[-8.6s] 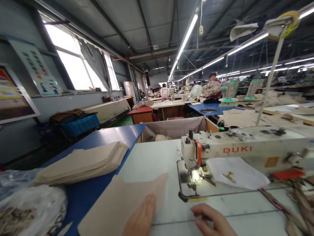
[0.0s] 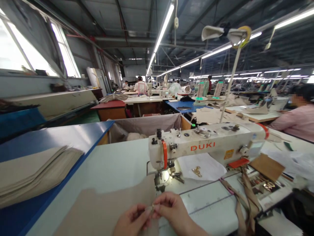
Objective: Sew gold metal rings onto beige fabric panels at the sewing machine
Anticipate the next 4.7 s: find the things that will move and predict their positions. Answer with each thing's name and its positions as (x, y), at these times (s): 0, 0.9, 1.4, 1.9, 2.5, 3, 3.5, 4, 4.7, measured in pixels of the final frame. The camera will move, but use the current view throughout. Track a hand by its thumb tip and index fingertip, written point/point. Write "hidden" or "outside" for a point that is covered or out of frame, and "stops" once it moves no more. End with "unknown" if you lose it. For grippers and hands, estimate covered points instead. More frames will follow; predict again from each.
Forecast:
beige fabric panel: (109, 211) (109, 211) (109, 211) (109, 211) (109, 211) (109, 211) (100, 229) outside outside
gold metal ring: (153, 208) (151, 219) (150, 224) (149, 233) (153, 224) (151, 219) (155, 213) (152, 191) hidden
small beige fabric tab: (149, 210) (146, 221) (147, 228) outside (156, 228) (154, 219) (160, 213) (156, 190) (158, 187)
left hand: (153, 209)/(151, 216) (147, 223)/(148, 216) (153, 224)/(149, 228) (149, 235)/outside (154, 229)/(148, 228) (152, 222)/(148, 223) (148, 195)/(149, 185) (152, 203)/(152, 183) (156, 191)/(157, 198)
right hand: (154, 208)/(154, 207) (151, 220)/(153, 220) (149, 222)/(153, 223) outside (156, 225)/(158, 232) (156, 219)/(157, 224) (164, 213)/(164, 217) (157, 192)/(159, 193) (158, 188)/(158, 191)

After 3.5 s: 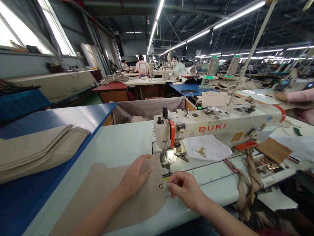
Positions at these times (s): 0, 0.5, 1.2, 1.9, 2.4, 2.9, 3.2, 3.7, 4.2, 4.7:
beige fabric panel: (112, 195) (116, 201) (118, 205) (114, 197) (114, 197) (113, 201) (117, 201) stops
gold metal ring: (160, 186) (157, 168) hidden hidden hidden hidden hidden hidden hidden hidden
small beige fabric tab: (165, 186) (161, 167) (163, 164) hidden hidden hidden hidden hidden hidden hidden
left hand: (153, 171)/(154, 162) (157, 178)/(157, 161) (160, 168)/(162, 174) (162, 167)/(164, 172) (162, 167)/(164, 171) stops
right hand: (169, 187)/(169, 189) (162, 169)/(164, 170) (162, 166)/(163, 168) (171, 192)/(162, 188) outside/(157, 204) (167, 201)/(162, 193) (168, 201)/(163, 192) (168, 201)/(163, 192) (168, 200)/(163, 192) (165, 185)/(164, 182)

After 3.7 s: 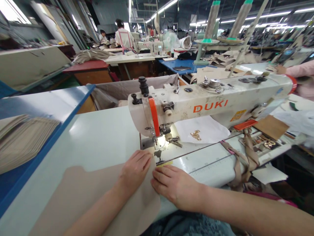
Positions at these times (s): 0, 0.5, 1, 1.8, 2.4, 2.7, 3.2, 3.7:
beige fabric panel: (96, 203) (97, 200) (96, 201) (103, 193) (111, 178) (112, 176) (110, 183) (108, 184)
left hand: (151, 158)/(154, 160) (152, 158)/(155, 159) (152, 158)/(154, 159) (153, 153)/(157, 153) (154, 144)/(158, 145) (154, 144)/(158, 145) (154, 144)/(157, 145) (153, 149)/(157, 147)
right hand: (158, 193)/(152, 184) (157, 191)/(152, 184) (154, 176)/(153, 172) (156, 163)/(157, 162) (158, 153)/(157, 152) (158, 152)/(158, 152) (159, 154)/(157, 152) (158, 158)/(157, 156)

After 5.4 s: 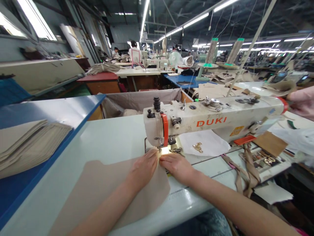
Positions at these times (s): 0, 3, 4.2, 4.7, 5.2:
beige fabric panel: (114, 193) (107, 129) stops

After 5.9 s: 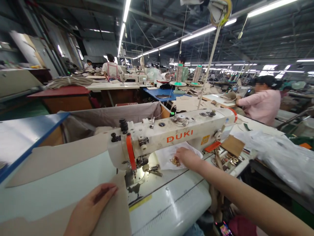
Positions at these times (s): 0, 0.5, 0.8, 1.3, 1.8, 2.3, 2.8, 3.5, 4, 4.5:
gold metal ring: hidden (176, 155) (168, 174) (138, 211) (137, 216) (131, 231) outside outside outside outside
small beige fabric tab: (116, 188) (116, 194) (119, 202) (133, 214) (133, 220) (127, 232) outside outside outside outside
left hand: (115, 188)/(115, 190) (112, 193)/(113, 194) (120, 200)/(121, 201) (129, 224)/(131, 222) (133, 228)/(134, 229) (121, 228)/(129, 227) outside outside outside outside
right hand: (178, 159)/(176, 162) (177, 158)/(173, 154) (168, 176)/(168, 172) (138, 215)/(141, 208) (139, 217)/(136, 218) (129, 233)/(134, 226) outside/(134, 235) outside outside outside

